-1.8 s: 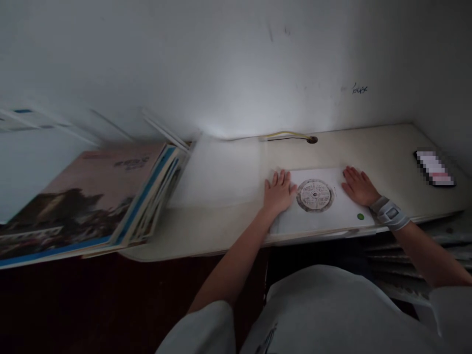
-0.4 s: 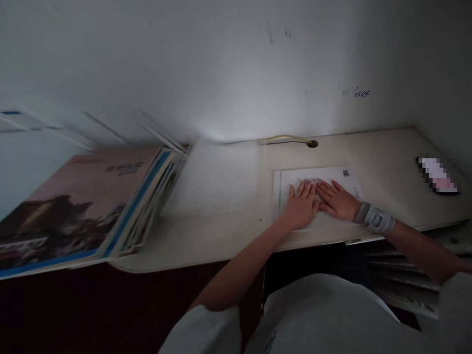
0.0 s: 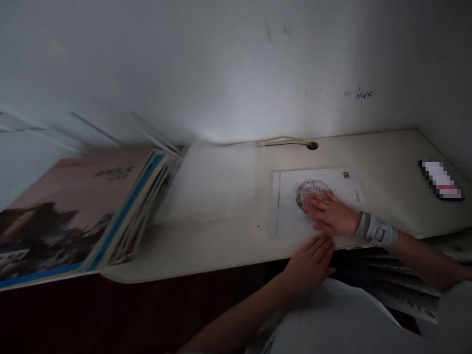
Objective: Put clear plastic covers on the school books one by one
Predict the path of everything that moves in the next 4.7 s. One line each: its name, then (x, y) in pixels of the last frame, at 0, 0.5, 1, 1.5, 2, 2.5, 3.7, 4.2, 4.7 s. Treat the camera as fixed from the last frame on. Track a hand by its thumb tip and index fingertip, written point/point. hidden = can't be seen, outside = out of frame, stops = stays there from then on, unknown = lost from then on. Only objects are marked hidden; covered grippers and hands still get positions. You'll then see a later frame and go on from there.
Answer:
white and green calligraphy book: (319, 201) (319, 201) (319, 201) (319, 201) (319, 201) (319, 201) (314, 231) (304, 229) (342, 159)
clear plastic book cover: (319, 205) (319, 205) (319, 205) (319, 205) (319, 205) (319, 205) (314, 228) (305, 225) (343, 154)
left hand: (333, 264)/(333, 243) (334, 270)/(335, 248) (320, 207)/(321, 191) (289, 182)/(286, 173) (316, 189)/(317, 178) (314, 240)/(310, 209) (310, 271)/(314, 269) (304, 261)/(311, 259) (311, 217)/(299, 186)
right hand: (315, 224)/(304, 209) (311, 233)/(298, 219) (316, 192)/(309, 178) (341, 189)/(339, 173) (322, 237)/(314, 225) (320, 229)/(314, 212) (324, 252)/(314, 238) (324, 260)/(311, 238) (380, 148)/(377, 152)

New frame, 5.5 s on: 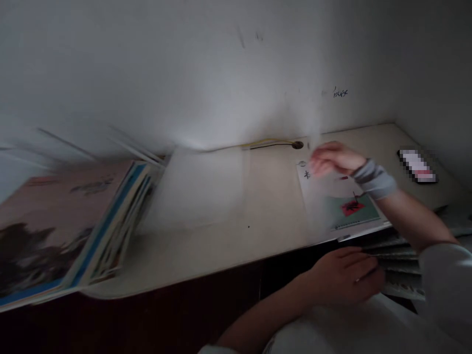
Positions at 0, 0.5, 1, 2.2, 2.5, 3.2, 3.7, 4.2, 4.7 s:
white and green calligraphy book: (338, 195) (338, 194) (336, 194) (324, 202) (325, 203) (315, 201) (306, 199) (299, 202) (319, 199)
clear plastic book cover: (328, 182) (338, 194) (332, 184) (274, 206) (273, 206) (268, 210) (270, 203) (265, 206) (266, 207)
left hand: (369, 283)/(373, 267) (348, 241)/(342, 227) (340, 229)/(338, 233) (271, 198)/(270, 188) (266, 195)/(269, 187) (275, 201)/(277, 191) (274, 201)/(272, 186) (273, 200)/(274, 191) (276, 201)/(275, 192)
right hand: (321, 157)/(321, 167) (320, 156)/(324, 158) unknown

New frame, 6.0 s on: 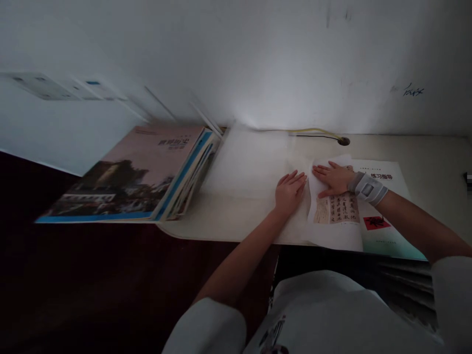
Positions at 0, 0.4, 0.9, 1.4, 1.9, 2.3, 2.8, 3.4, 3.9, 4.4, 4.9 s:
white and green calligraphy book: (359, 205) (358, 206) (356, 211) (354, 203) (352, 202) (353, 201) (352, 199) (352, 201) (350, 205) (346, 208) (346, 208)
clear plastic book cover: (304, 199) (305, 199) (305, 203) (309, 199) (312, 200) (309, 200) (306, 199) (307, 201) (307, 204) (307, 208) (310, 206)
left hand: (304, 183)/(308, 178) (310, 187)/(314, 183) (307, 184)/(311, 180) (317, 208)/(317, 191) (306, 250)/(308, 241) (304, 245)/(307, 231) (301, 242)/(289, 221) (295, 234)/(297, 239) (293, 253)/(299, 261) (368, 245)/(352, 209) (351, 219)/(340, 193)
right hand: (317, 197)/(310, 174) (316, 197)/(309, 174) (312, 207)/(300, 186) (312, 192)/(308, 170) (310, 191)/(311, 174) (313, 252)/(303, 224) (309, 247)/(300, 218) (316, 262)/(297, 234) (324, 181)/(319, 173) (325, 158)/(324, 152) (328, 167)/(326, 158)

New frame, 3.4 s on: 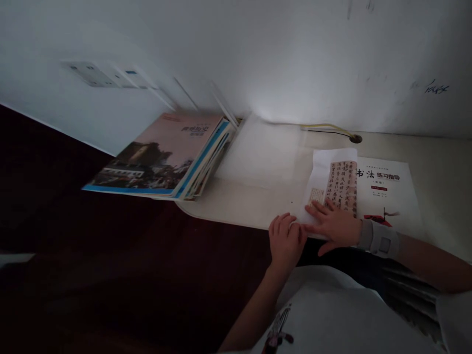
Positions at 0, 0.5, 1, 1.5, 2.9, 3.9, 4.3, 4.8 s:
white and green calligraphy book: (358, 199) (356, 202) (352, 205) (352, 206) (349, 198) (350, 187) stops
clear plastic book cover: (313, 194) (313, 198) (312, 201) (316, 200) (305, 200) (315, 175) (317, 175) (318, 177)
left hand: (299, 225)/(300, 229) (296, 242)/(301, 251) (371, 243)/(358, 206) (357, 216)/(347, 189) (296, 256)/(298, 268) (312, 217)/(314, 206) (364, 255)/(364, 232) (382, 270)/(379, 230)
right hand: (317, 254)/(301, 226) (332, 176)/(328, 168) (336, 153)/(335, 148) (338, 164)/(336, 154) (321, 259)/(304, 239) (308, 205)/(301, 198) (307, 206)/(297, 194) (296, 208)/(295, 183)

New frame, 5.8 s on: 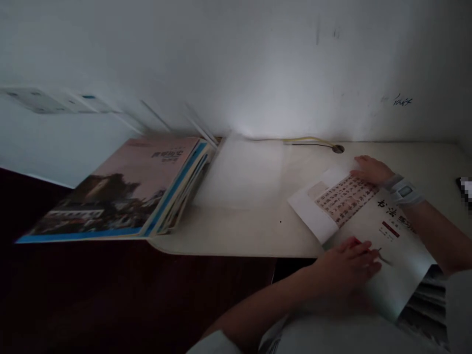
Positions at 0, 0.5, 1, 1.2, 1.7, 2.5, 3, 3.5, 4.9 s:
white and green calligraphy book: (361, 221) (360, 222) (358, 220) (357, 220) (355, 218) (353, 217) stops
clear plastic book cover: (343, 209) (349, 209) (348, 210) (347, 210) (347, 210) (351, 211) (354, 217) (355, 221) (352, 221)
left hand: (368, 290)/(376, 258) (342, 218)/(333, 197) (342, 221)/(340, 202) (317, 213)/(314, 197) (306, 202)/(304, 203) (331, 190)/(327, 182) (340, 202)/(331, 180) (351, 201)/(345, 182) (335, 203)/(327, 186)
right hand: (349, 173)/(353, 164) (350, 192)/(347, 176) (352, 185)/(350, 173) (350, 184)/(350, 171) (367, 164)/(367, 159) (363, 164)/(351, 162) (366, 205)/(352, 189) (371, 181)/(372, 174) (366, 191)/(361, 175)

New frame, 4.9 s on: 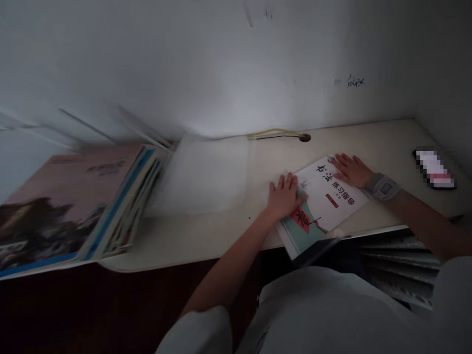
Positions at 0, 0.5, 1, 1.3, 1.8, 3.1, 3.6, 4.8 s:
white and green calligraphy book: (322, 205) (315, 205) (313, 195) (303, 200) (307, 189) stops
clear plastic book cover: (324, 207) (317, 208) (315, 199) (305, 204) (309, 193) stops
left hand: (304, 193)/(296, 177) (304, 176)/(302, 181) (296, 159)/(295, 163) (287, 167)/(284, 169) (303, 211)/(304, 192) (289, 234)/(288, 212) (297, 221)/(297, 205) (274, 224)/(286, 210)
right hand: (334, 176)/(329, 162) (333, 203)/(327, 186) unknown

